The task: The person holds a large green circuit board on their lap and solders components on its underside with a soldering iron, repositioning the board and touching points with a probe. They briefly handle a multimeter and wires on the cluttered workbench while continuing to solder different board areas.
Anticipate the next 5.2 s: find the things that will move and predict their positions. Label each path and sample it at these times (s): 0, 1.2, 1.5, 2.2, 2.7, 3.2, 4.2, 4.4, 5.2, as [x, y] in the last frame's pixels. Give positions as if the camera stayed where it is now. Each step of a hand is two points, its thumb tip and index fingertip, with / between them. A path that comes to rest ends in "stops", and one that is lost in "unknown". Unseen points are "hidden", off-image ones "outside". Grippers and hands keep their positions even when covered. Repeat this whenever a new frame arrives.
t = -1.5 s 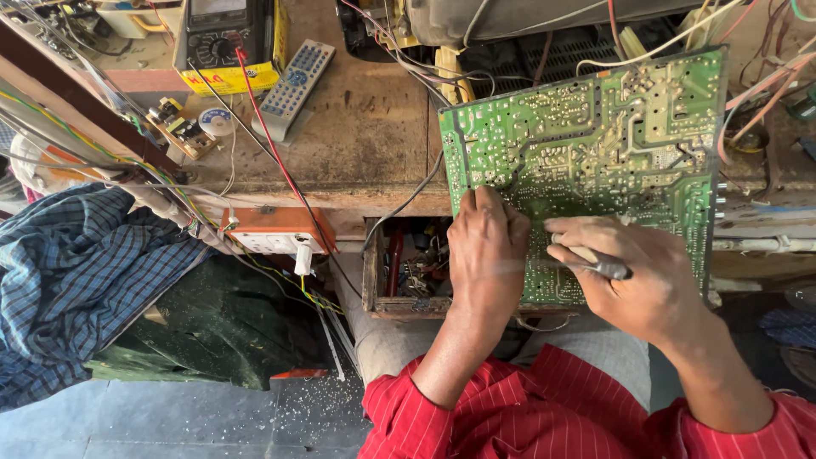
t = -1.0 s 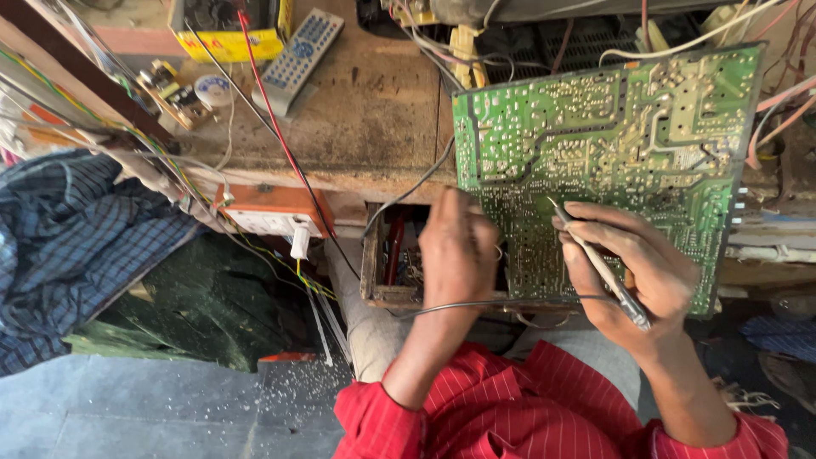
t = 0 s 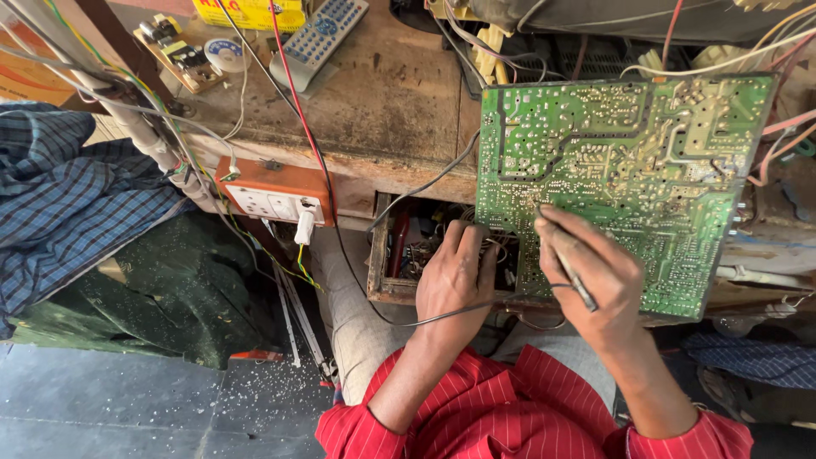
large green circuit board: [615, 191] [636, 194] [637, 191] [638, 195] [635, 195] [638, 194] [631, 189] stops
pen-shaped probe with black wire: [569, 270] [544, 286] [545, 287] [560, 283] [555, 290] [559, 292] [598, 281] [608, 269] [599, 268]
left hand: [493, 248]/[482, 237] [504, 256]/[490, 206] [503, 259]/[491, 210] [504, 263]/[493, 211] [503, 263]/[491, 216] [503, 264]/[491, 215] [497, 262]/[490, 222] [500, 263]/[492, 225] [506, 262]/[501, 220]
right hand: [539, 231]/[544, 226] [539, 252]/[535, 230] [539, 252]/[536, 232] [549, 245]/[542, 226] [541, 252]/[538, 236] [541, 254]/[540, 238] [554, 243]/[563, 233] [571, 240]/[580, 222] [569, 233]/[579, 216]

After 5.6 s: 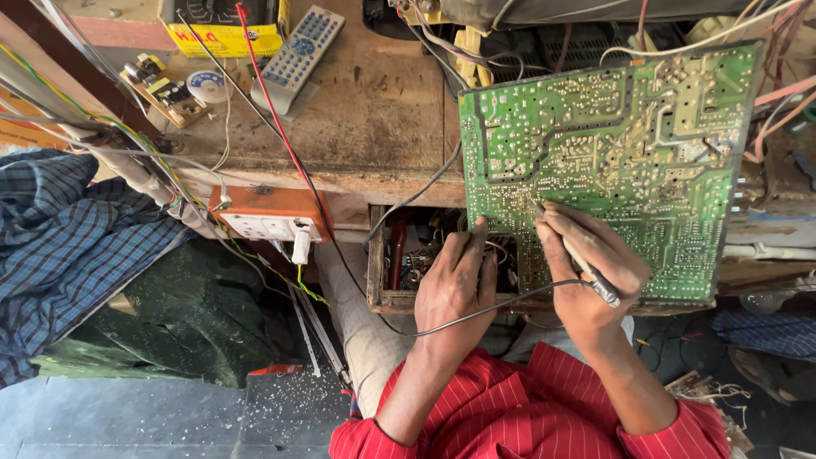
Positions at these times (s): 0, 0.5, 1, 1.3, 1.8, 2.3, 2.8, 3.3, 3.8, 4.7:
large green circuit board: [602, 173] [602, 174] [603, 173] [601, 174] [601, 174] [596, 174] [635, 178] stops
pen-shaped probe with black wire: [580, 259] [565, 264] [573, 262] [575, 259] [569, 255] [555, 263] [491, 358] [431, 336] [480, 332] [494, 326]
left hand: [489, 259]/[481, 220] [488, 258]/[480, 216] [489, 257]/[481, 215] [490, 258]/[481, 217] [489, 257]/[480, 218] [486, 259]/[478, 220] [448, 305]/[462, 266] [475, 289]/[462, 276] [518, 297]/[514, 286] [529, 295]/[525, 283]
right hand: [542, 226]/[549, 210] [534, 227]/[538, 214] [538, 223]/[543, 211] [538, 224]/[541, 210] [534, 221]/[537, 205] [531, 223]/[536, 212] [514, 343]/[489, 312] [719, 283]/[715, 274] [657, 298]/[655, 254] [728, 256]/[733, 245]

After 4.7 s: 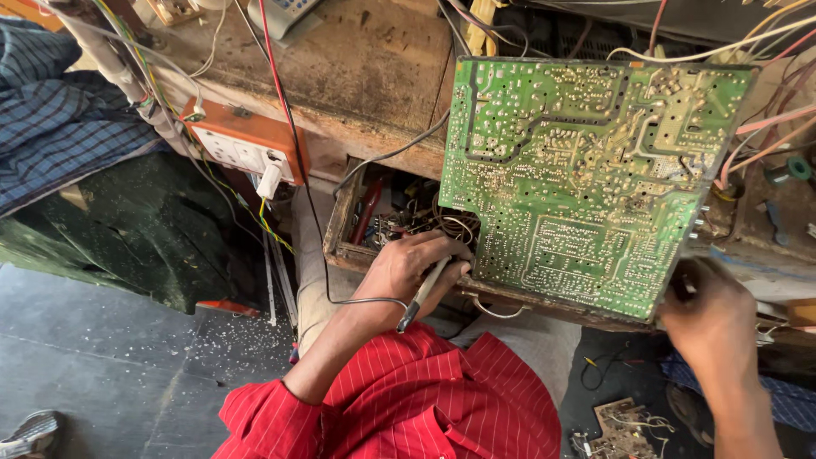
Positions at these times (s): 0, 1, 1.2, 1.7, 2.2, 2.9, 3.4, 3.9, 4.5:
pen-shaped probe with black wire: [425, 291] [450, 293] [449, 294] [450, 298] [450, 296] [448, 296] [445, 300] [443, 299] [414, 280]
blue and purple toothbrush: hidden [563, 203] [530, 232] [594, 210] [608, 200] [555, 245] [617, 222] [622, 209] outside
left hand: [464, 270]/[464, 258] [474, 275]/[469, 253] [473, 276]/[468, 252] [470, 274]/[469, 253] [469, 273]/[469, 250] [470, 275]/[470, 253] [471, 276]/[469, 255] [470, 277]/[467, 254] [456, 254]/[454, 215]
right hand: [663, 282]/[670, 273] [617, 222]/[614, 219] [587, 236]/[594, 238] [641, 224]/[651, 236] [645, 223]/[648, 240] [617, 256]/[635, 278] [647, 254]/[656, 269] [638, 236]/[650, 250] [747, 304]/[742, 317]

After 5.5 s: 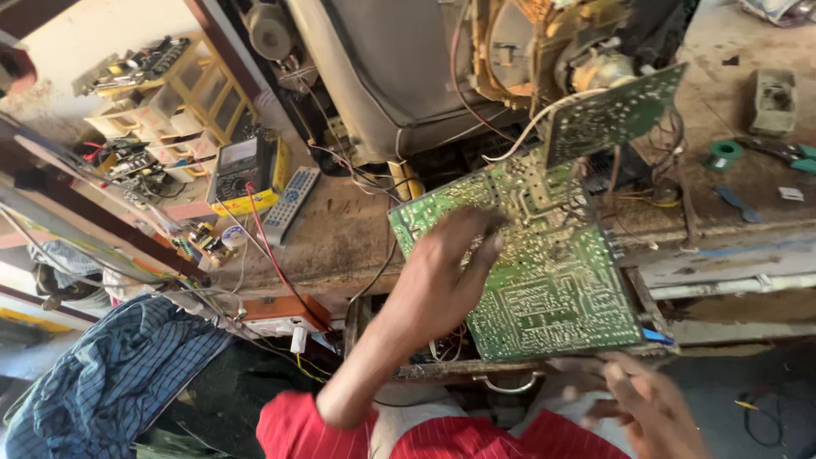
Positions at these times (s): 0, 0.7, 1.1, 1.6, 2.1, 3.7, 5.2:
large green circuit board: [523, 255] [531, 267] [487, 279] [475, 305] [540, 298] hidden [556, 267]
left hand: [499, 239]/[504, 219] [511, 166]/[522, 138] [436, 182]/[460, 139] [317, 269]/[303, 243] [428, 366]/[426, 361] [466, 342]/[460, 333] [452, 302]/[488, 235]
right hand: [615, 367]/[588, 362] [630, 337]/[590, 329] [586, 363]/[571, 354] [632, 402]/[620, 299] [676, 338]/[650, 286] unknown

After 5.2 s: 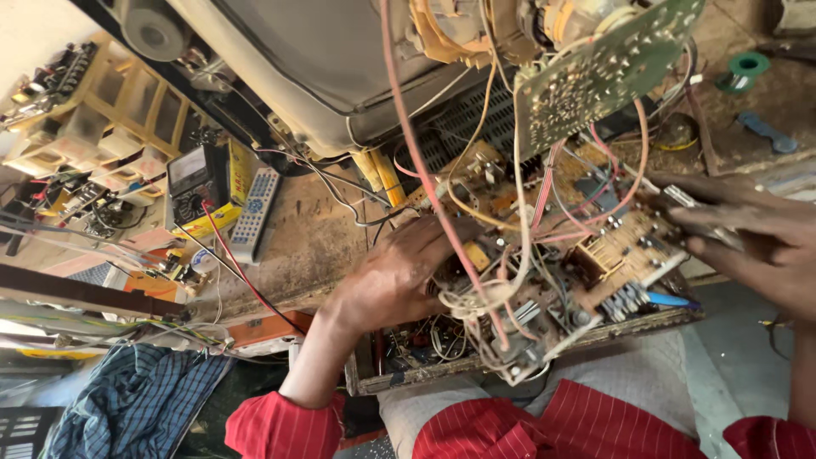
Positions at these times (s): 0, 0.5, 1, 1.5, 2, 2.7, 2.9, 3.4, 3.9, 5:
large green circuit board: [555, 255] [547, 332] [542, 343] [541, 339] [544, 344] [534, 343] [536, 340] [540, 328] [548, 378] [465, 258]
left hand: [443, 307]/[471, 228] [384, 359]/[412, 258] [401, 358]/[445, 284] [411, 372]/[445, 288] [413, 370]/[445, 283] [412, 373]/[452, 292] [418, 371]/[454, 293] [412, 381]/[445, 293] [323, 387]/[372, 261] [363, 223]/[396, 220]
right hand: [694, 245]/[677, 209] [708, 313]/[675, 283] [667, 275]/[633, 249] [474, 228]/[461, 206] [487, 204]/[463, 199] [500, 200]/[472, 197] [560, 173]/[530, 157] [669, 283]/[633, 248] [670, 346]/[653, 303] [604, 333]/[597, 339]

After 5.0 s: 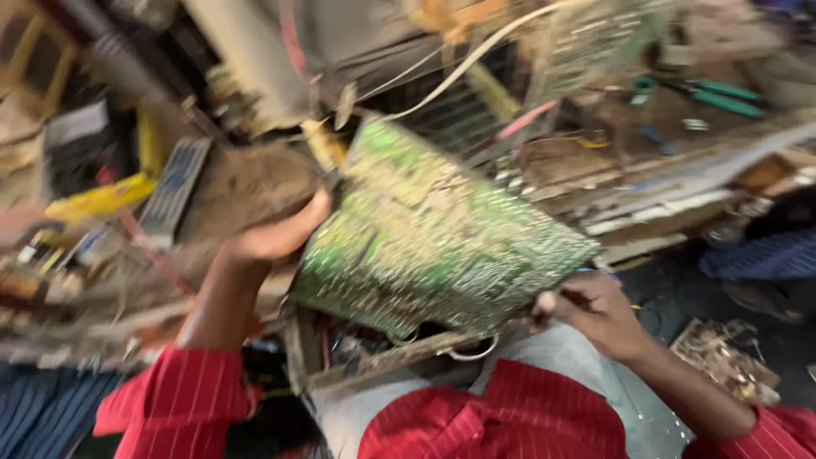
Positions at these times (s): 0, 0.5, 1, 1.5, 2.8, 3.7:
large green circuit board: [427, 236] [408, 251] [388, 259] [378, 258] [428, 234] [428, 234]
soldering iron with black handle: hidden outside [805, 161] [728, 189] [683, 222] [601, 348]
left hand: [323, 197]/[353, 199] [290, 200]/[341, 197] [270, 209]/[328, 206] [274, 216]/[320, 212] [455, 409]/[465, 395] [619, 372]/[627, 357]
right hand: [551, 300]/[543, 307] outside outside [776, 188]/[755, 184] [717, 230]/[703, 235] [639, 357]/[616, 358]

